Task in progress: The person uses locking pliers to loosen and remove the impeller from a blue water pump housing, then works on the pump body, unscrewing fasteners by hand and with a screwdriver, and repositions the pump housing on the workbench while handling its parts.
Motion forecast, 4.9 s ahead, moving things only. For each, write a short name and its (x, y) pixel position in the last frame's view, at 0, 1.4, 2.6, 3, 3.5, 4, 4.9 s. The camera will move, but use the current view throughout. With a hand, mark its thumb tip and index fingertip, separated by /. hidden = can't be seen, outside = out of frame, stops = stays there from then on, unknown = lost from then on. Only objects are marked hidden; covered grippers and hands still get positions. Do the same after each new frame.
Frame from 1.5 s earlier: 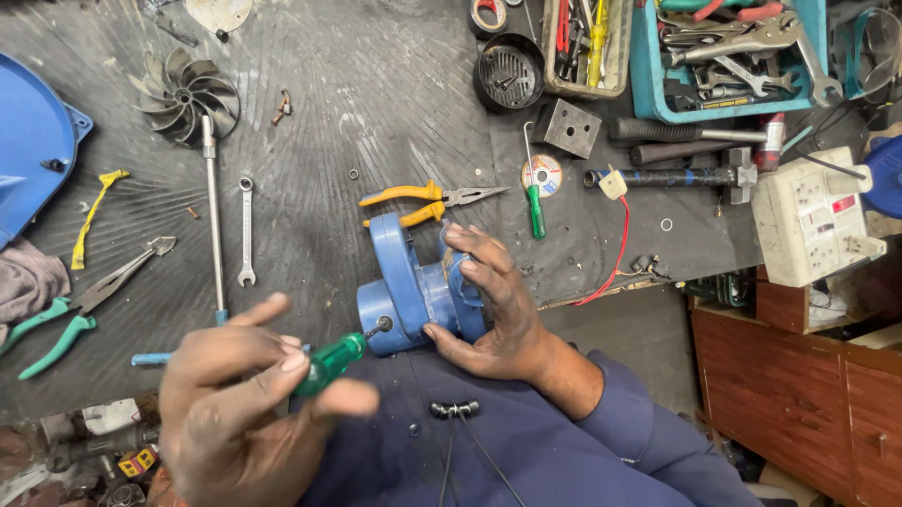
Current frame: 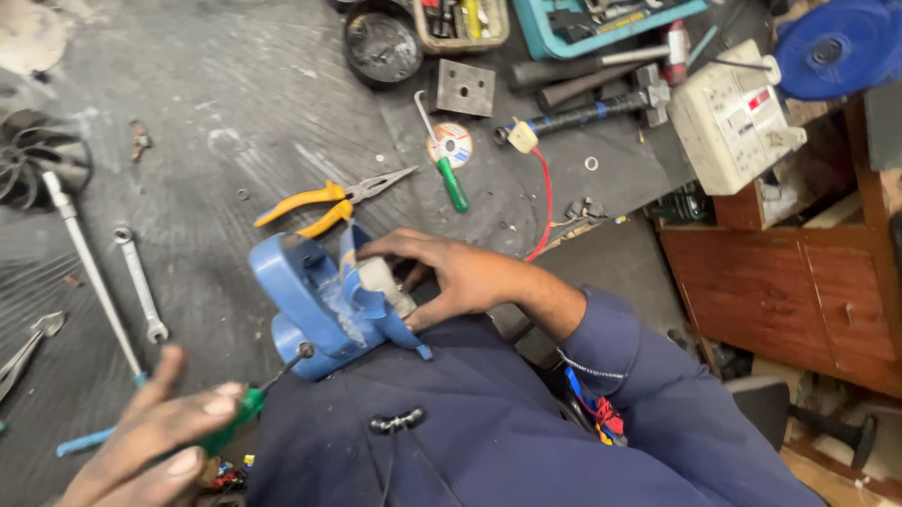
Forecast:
blue pump housing: (335, 303) (341, 304) (383, 241) (354, 302) (311, 372) (328, 320) (384, 286)
green-handled screwdriver: (242, 408) (266, 387) (197, 321) stops
left hand: (181, 461)/(177, 429) (289, 463)/(265, 410) (342, 338)/(261, 291) (338, 371)/(296, 283) (187, 270)/(181, 254) (167, 125)/(138, 124) (162, 141)/(174, 132)
right hand: (410, 332)/(360, 257) (419, 337)/(368, 269) (482, 200)/(432, 211) (449, 298)/(441, 224) (323, 365)/(315, 303) (380, 339)/(378, 287) (452, 283)/(427, 244)

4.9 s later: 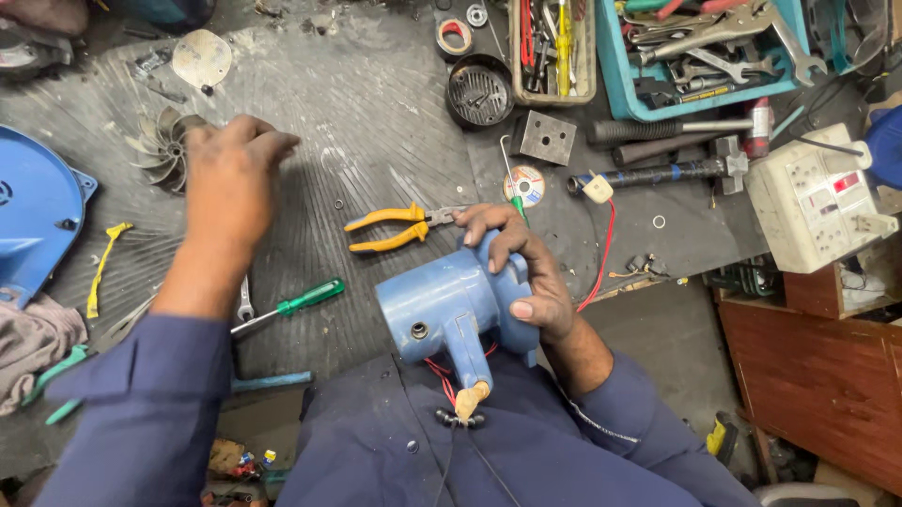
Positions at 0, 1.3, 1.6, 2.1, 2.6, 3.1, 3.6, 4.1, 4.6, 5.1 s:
left hand: (288, 152)/(299, 146) (397, 353)/(402, 296) (399, 351)/(407, 318) (406, 350)/(402, 328) (406, 349)/(400, 326) (407, 349)/(397, 340) (414, 362)/(403, 308) (412, 364)/(414, 329) (407, 353)/(403, 334) (397, 367)/(400, 346)

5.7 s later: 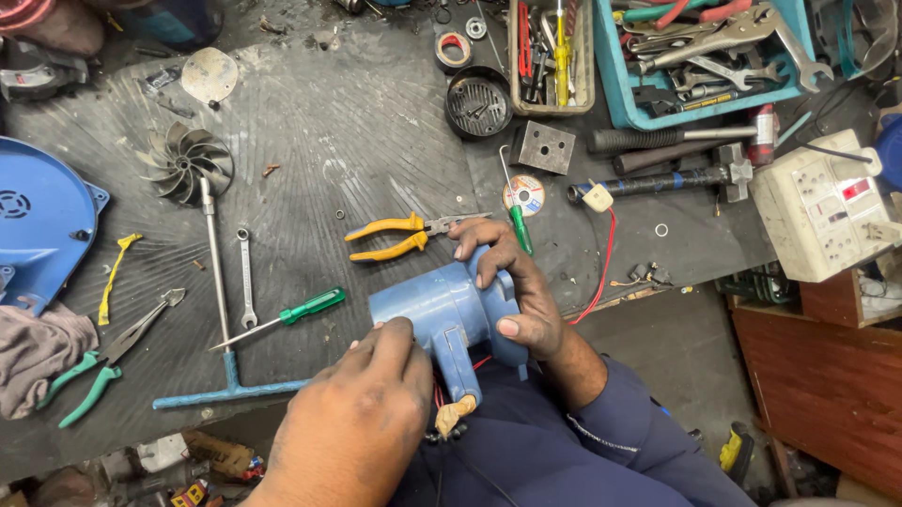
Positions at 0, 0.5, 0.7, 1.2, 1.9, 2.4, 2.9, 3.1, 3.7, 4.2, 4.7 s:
left hand: (408, 388)/(404, 366) (406, 378)/(405, 348) (410, 370)/(406, 346) (413, 378)/(404, 338) (419, 368)/(411, 345) (413, 360)/(402, 358) (410, 369)/(401, 350) (406, 373)/(403, 353) (410, 376)/(408, 334) (407, 358)/(395, 335) (346, 271)/(341, 244)

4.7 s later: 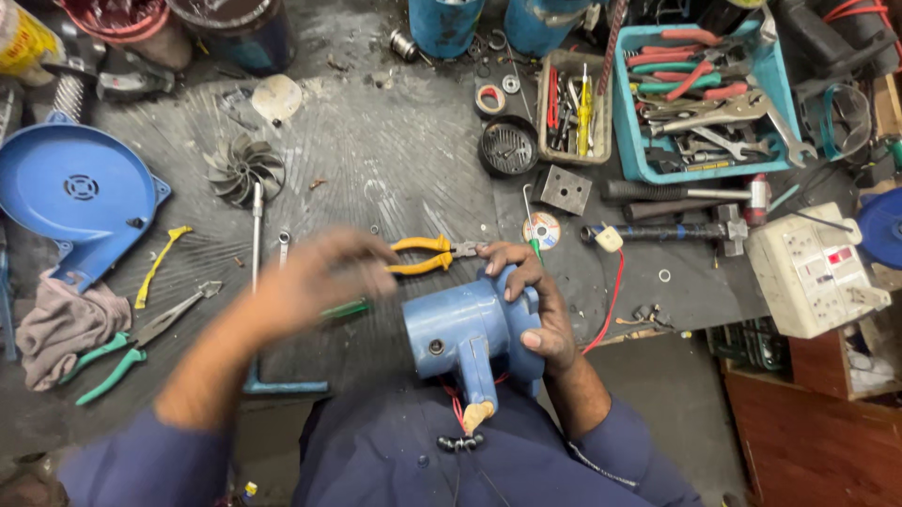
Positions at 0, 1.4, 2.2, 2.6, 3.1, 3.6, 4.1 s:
blue pump housing: (472, 330) (455, 320) (461, 327) (460, 330) (455, 332) stops
green-handled screwdriver: (335, 310) (335, 310) (335, 310) (335, 310) (347, 307) (230, 373) (383, 383)
small black screw cap: (276, 123) (424, 341) (429, 346) (423, 347) (416, 349) (421, 344) (436, 341)
left hand: (381, 277)/(378, 253) (414, 373)/(415, 351) (434, 359)/(417, 345) (425, 366)/(424, 346) (349, 319)/(351, 282) (283, 350)/(239, 318) (390, 447)/(356, 402)
right hand: (524, 340)/(510, 298) (502, 341)/(487, 302) (509, 343)/(492, 298) (510, 343)/(497, 301) (501, 341)/(486, 298) (498, 337)/(480, 294) (495, 338)/(476, 296)

